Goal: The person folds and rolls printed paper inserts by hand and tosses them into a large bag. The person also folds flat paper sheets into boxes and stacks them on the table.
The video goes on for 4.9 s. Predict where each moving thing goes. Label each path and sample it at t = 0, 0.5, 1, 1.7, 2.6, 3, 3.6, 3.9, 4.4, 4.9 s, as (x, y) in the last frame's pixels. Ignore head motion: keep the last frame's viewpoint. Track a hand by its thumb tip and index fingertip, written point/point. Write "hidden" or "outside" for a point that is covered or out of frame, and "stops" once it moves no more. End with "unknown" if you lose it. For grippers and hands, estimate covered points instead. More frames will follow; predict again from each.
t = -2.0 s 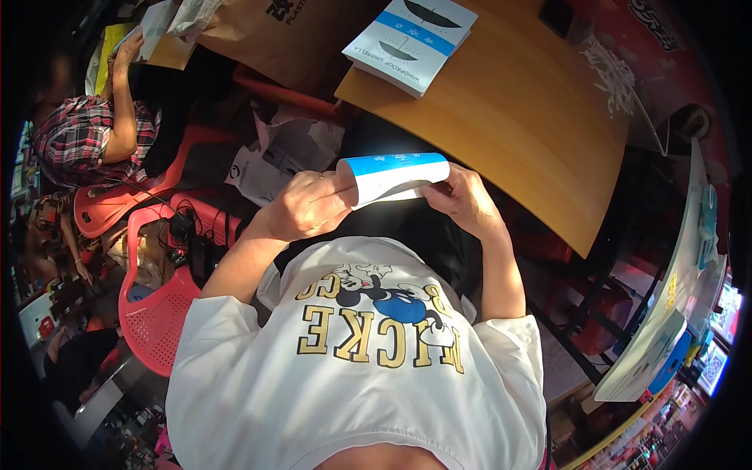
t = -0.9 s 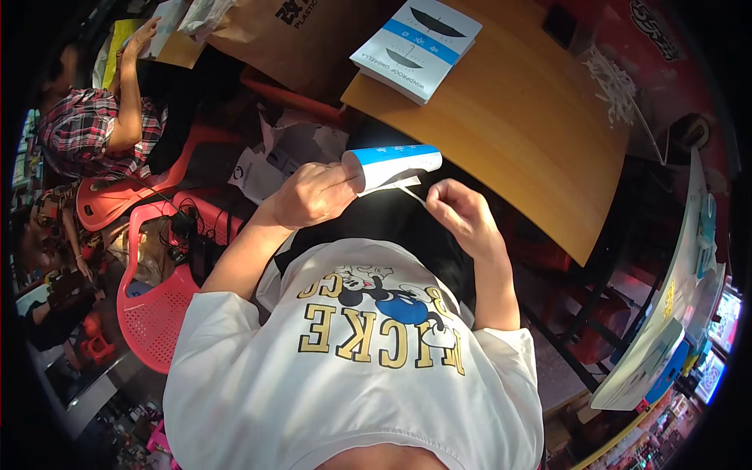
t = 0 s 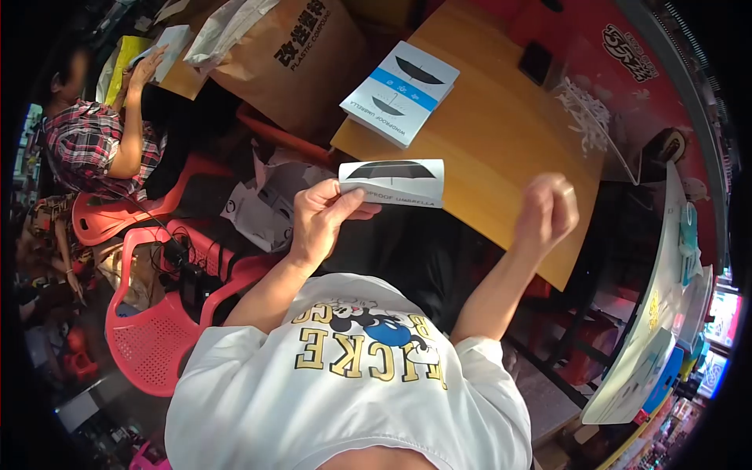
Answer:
printed umbrella paper insert: (392, 183) (393, 194) (397, 197) (398, 200) (388, 200) (363, 209) (221, 14) hidden hidden hidden
printed umbrella paper insert: (403, 89) (403, 89) (403, 89) (403, 89) (403, 89) (403, 89) (403, 89) (403, 89) (400, 91) (407, 104)
left hand: (359, 192)/(367, 192) (359, 200)/(369, 201) (363, 202)/(370, 209) (370, 206)/(376, 208) (355, 190)/(369, 200) (323, 204)/(330, 212) (207, 17)/(208, 23) (229, 28)/(225, 19) (342, 207)/(352, 206) (374, 179)/(407, 181)
right hand: (537, 180)/(540, 177) (438, 212)/(446, 210) (443, 209)/(449, 214) (416, 211)/(416, 196) (431, 199)/(415, 212) (398, 215)/(399, 229) (433, 199)/(425, 191) (410, 147)/(422, 117) (405, 141)/(405, 117) (430, 162)/(425, 152)

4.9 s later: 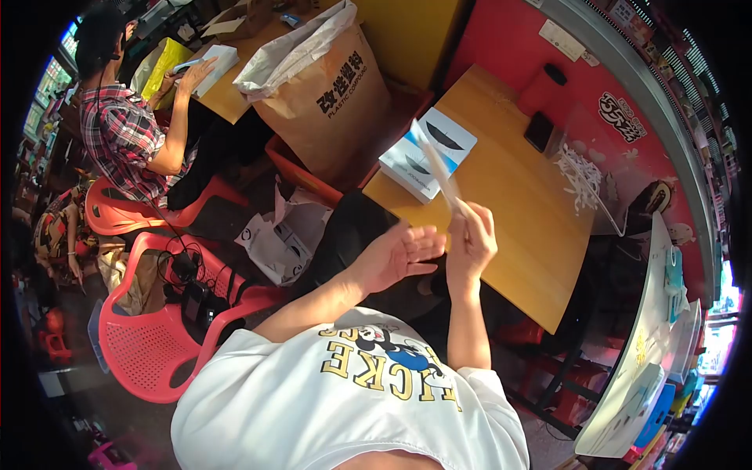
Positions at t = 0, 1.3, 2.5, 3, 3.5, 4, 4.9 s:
printed umbrella paper insert: (436, 166) (412, 254) (409, 248) stops
left hand: (407, 223)/(432, 229) (401, 269)/(412, 263) (392, 253)/(395, 256) (385, 246)/(393, 252) (387, 256)/(394, 256) (382, 249)/(392, 250) (383, 249)/(392, 253)
right hand: (454, 214)/(452, 205) (442, 257)/(440, 256) (441, 257)/(443, 255) (436, 253)/(438, 255) stops

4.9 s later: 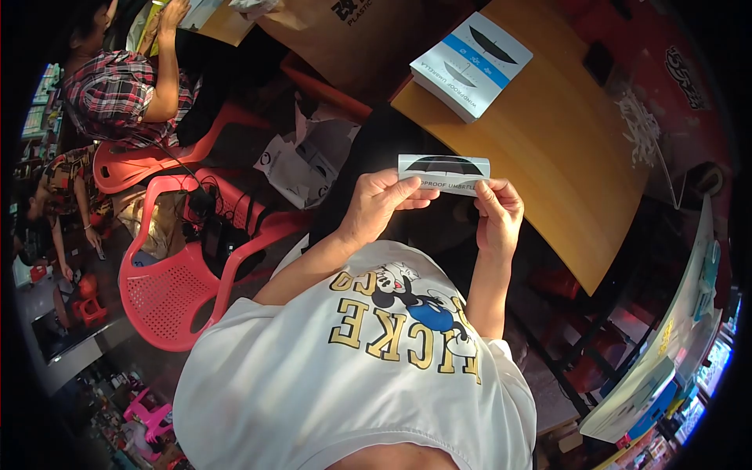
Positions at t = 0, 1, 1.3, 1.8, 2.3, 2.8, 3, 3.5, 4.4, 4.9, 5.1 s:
printed umbrella paper insert: (444, 175) (437, 177) (440, 178) (443, 180) (441, 186) (439, 195) (437, 195) (441, 188) (454, 184) (451, 155) (452, 160)
left hand: (415, 179)/(427, 184) (409, 199)/(413, 186) (415, 205)/(416, 194) (416, 205)/(419, 194) (405, 208)/(411, 197) (403, 213)/(407, 207) (401, 213)/(407, 208) (405, 206)/(411, 200) (420, 198)/(426, 196) (414, 149)/(429, 149) (410, 155)/(428, 155)
right hand: (480, 184)/(482, 185) (474, 193)/(480, 192) (479, 195)/(482, 196) (477, 194)/(482, 196) (482, 195)/(482, 193) (466, 206)/(472, 210) (467, 207)/(469, 212) (479, 231)/(482, 229) (505, 296)/(510, 285) (624, 172)/(625, 166) (489, 200)/(506, 194)

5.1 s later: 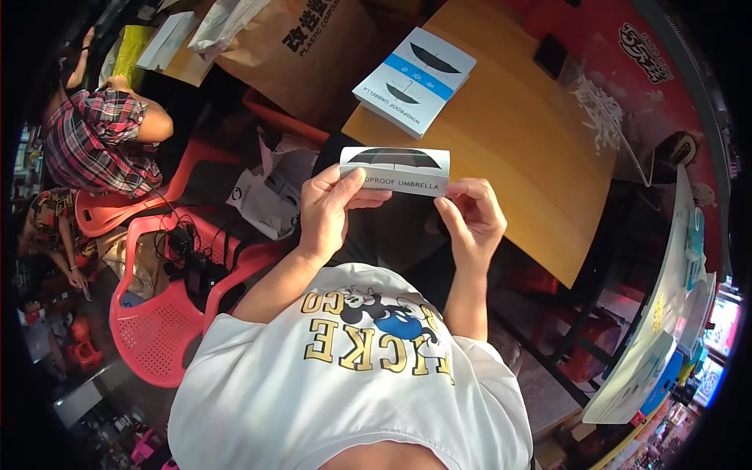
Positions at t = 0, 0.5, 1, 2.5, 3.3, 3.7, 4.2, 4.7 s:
printed umbrella paper insert: (395, 170) (395, 181) (400, 179) (404, 192) (194, 5) hidden hidden hidden
printed umbrella paper insert: (417, 79) (417, 79) (417, 79) (417, 79) (417, 79) (415, 78) (419, 76) (457, 139)
left hand: (355, 170)/(374, 169) (357, 183)/(376, 181) (366, 177)/(384, 178) (361, 187)/(379, 193) (183, 18)/(186, 15) (274, 46)/(269, 30) (400, 192)/(413, 187) (392, 151)/(448, 167)
right hand: (436, 202)/(451, 194) (441, 200)/(448, 200) (445, 189)/(449, 186) (439, 193)/(424, 198) (447, 158)/(440, 151) (419, 128)/(422, 102) (422, 123)/(422, 115) (453, 190)/(461, 186)

